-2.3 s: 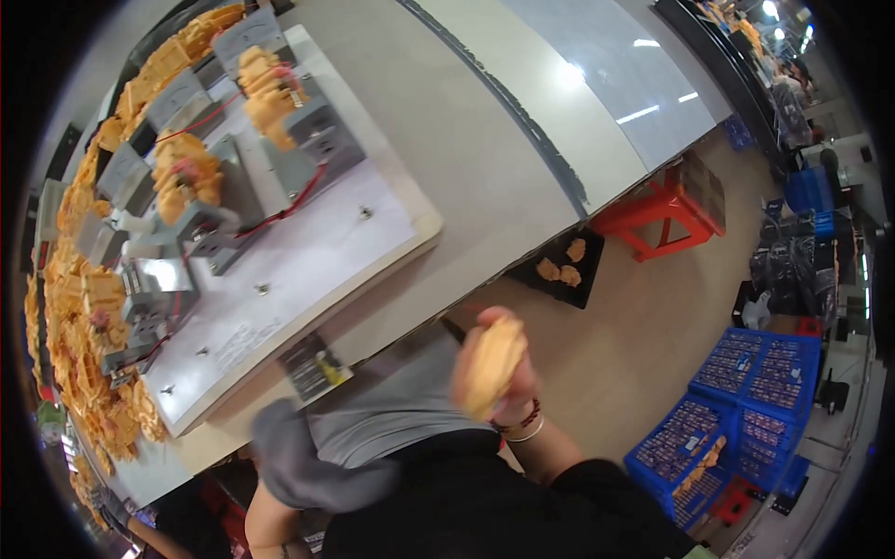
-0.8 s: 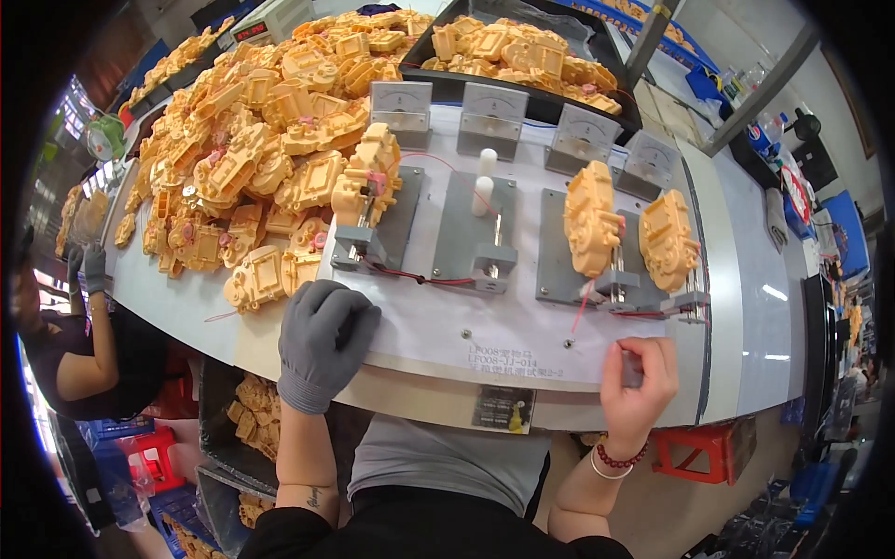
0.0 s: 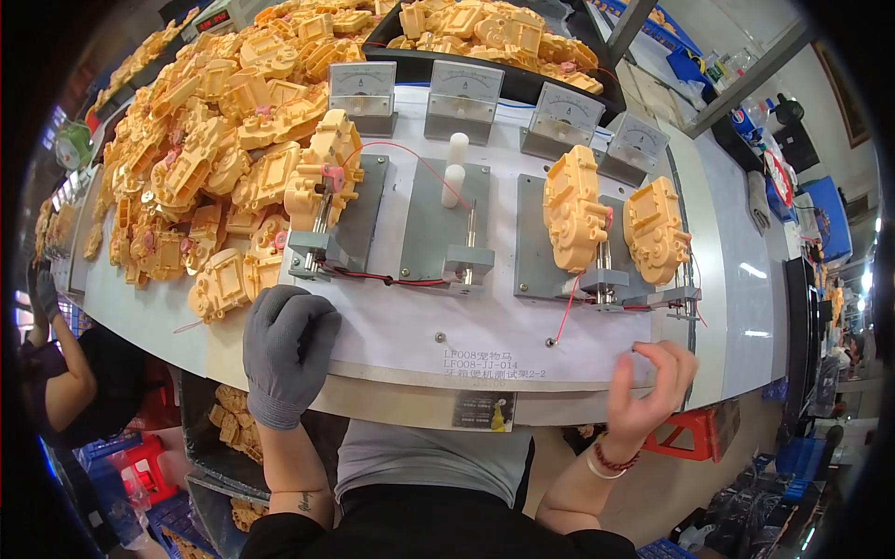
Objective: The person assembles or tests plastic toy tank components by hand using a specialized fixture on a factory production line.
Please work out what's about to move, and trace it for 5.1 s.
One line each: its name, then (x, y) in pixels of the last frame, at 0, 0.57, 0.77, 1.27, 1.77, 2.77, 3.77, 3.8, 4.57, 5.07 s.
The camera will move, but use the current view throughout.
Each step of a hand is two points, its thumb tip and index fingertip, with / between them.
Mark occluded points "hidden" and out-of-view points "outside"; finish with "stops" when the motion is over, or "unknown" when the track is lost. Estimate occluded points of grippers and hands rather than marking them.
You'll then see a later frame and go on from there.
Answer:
left hand: (330, 316)/(322, 312) (332, 326)/(324, 319) (358, 329)/(338, 326) (360, 324)/(336, 322) (361, 324)/(334, 331) (351, 314)/(335, 312) (344, 325)/(325, 316) stops
right hand: (618, 352)/(632, 350) (621, 355)/(633, 344) (673, 352)/(673, 346) (613, 342)/(605, 333) (611, 334)/(603, 330) (617, 337)/(608, 333) (494, 356)/(502, 344) (481, 349)/(489, 337) (563, 346)/(566, 335) (562, 341)/(569, 338)

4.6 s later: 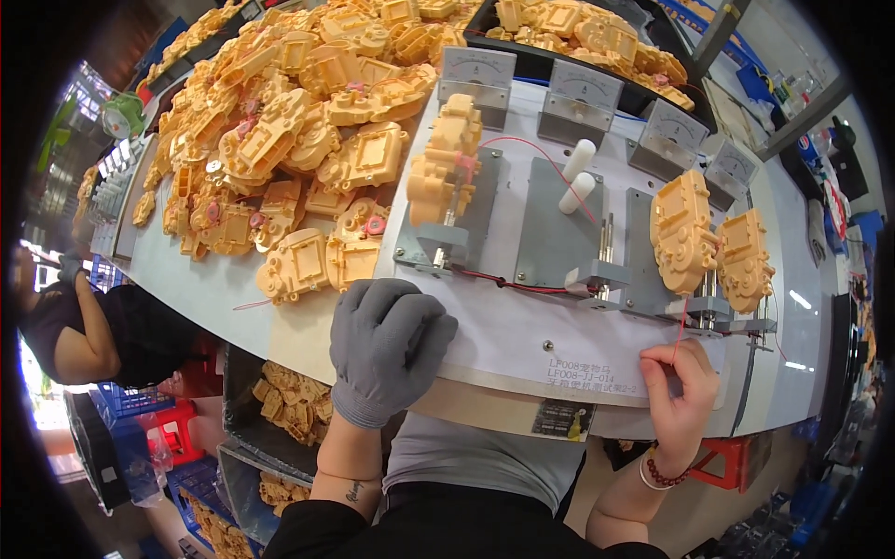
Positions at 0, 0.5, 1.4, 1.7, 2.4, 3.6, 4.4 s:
orange plastic gearbox housing: (682, 232) (682, 232) (682, 232) (682, 232) (682, 232) (659, 47) hidden
left hand: (444, 316)/(433, 311) (440, 319)/(429, 311) (452, 319)/(439, 311) (455, 318)/(436, 311) (453, 317)/(433, 312) (653, 49)/(654, 15) (454, 298)/(433, 298)
right hand: (652, 362)/(656, 352) (651, 357)/(657, 355) (657, 359)/(661, 358) (662, 353)/(664, 358) (658, 352)/(662, 354) (654, 359)/(694, 315) (717, 341)/(717, 350)

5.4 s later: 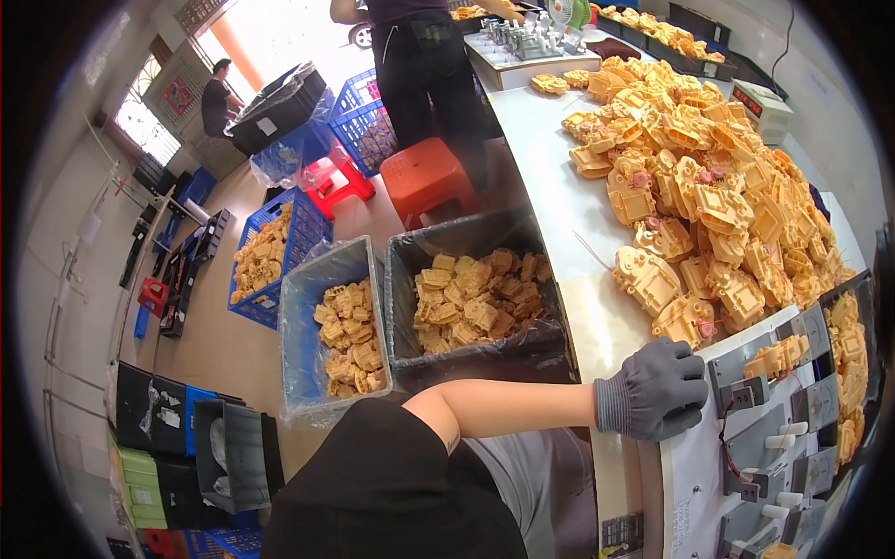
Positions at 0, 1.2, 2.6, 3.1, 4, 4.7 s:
right hand: outside outside outside outside (689, 516)/(703, 509) (681, 517)/(698, 507)

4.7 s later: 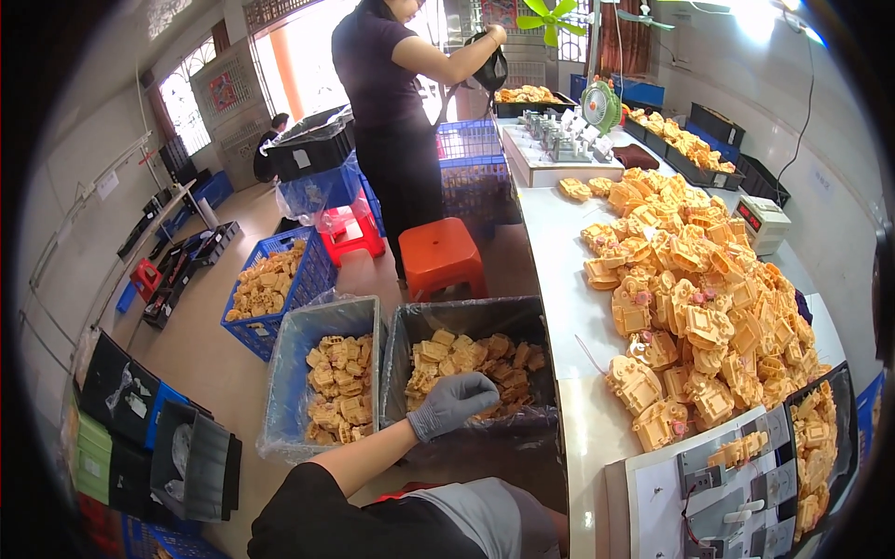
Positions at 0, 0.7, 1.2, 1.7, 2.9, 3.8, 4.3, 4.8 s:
left hand: (495, 398)/(495, 399) (493, 398)/(495, 398) (495, 399)/(496, 398) (497, 399)/(499, 398) (514, 407)/(513, 406) (516, 412)/(515, 411) (555, 425)/(555, 422) (654, 496)/(658, 480)

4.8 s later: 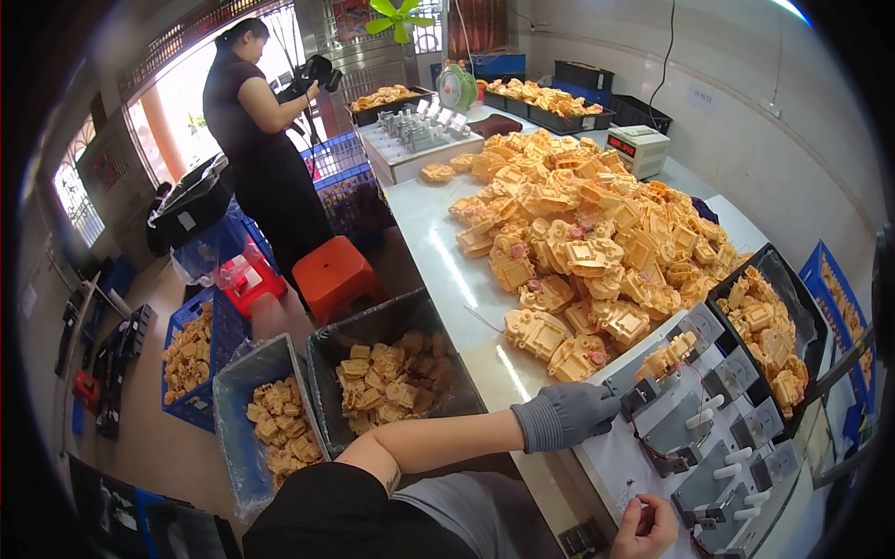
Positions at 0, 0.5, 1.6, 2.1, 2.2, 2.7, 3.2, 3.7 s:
left hand: (604, 430)/(601, 414) (598, 423)/(584, 422) (591, 427)/(591, 414) (589, 430)/(588, 417) (593, 427)/(590, 414) (600, 434)/(598, 424) stops
right hand: (639, 499)/(642, 497) (624, 503)/(635, 501) (622, 508)/(635, 506) (621, 509)/(634, 507) (624, 508)/(637, 505) (633, 510)/(638, 507) (641, 497)/(646, 496) (640, 499)/(644, 499)

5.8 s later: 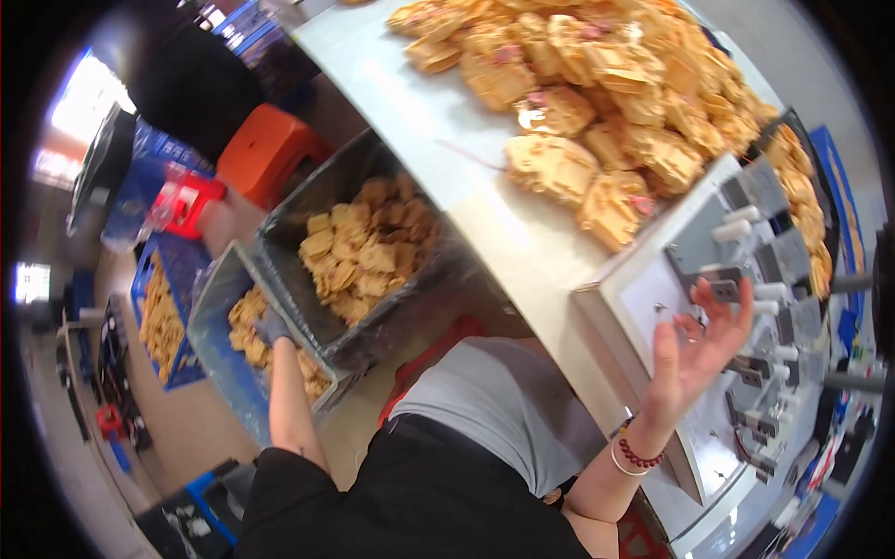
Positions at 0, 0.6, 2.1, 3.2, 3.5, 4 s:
orange plastic gearbox housing: (551, 168) (530, 157) (756, 240) stops
orange plastic gearbox housing: (498, 70) (498, 70) (448, 109) (478, 135) (473, 125) (473, 129)
left hand: (261, 307)/(250, 304) (516, 160)/(521, 126) (455, 128)/(437, 69) (475, 155)/(465, 116) stops
right hand: (675, 316)/(747, 283) (650, 341)/(711, 287) (684, 365)/(738, 331) (698, 400)/(737, 374) (697, 399)/(741, 368) (690, 406)/(735, 358)

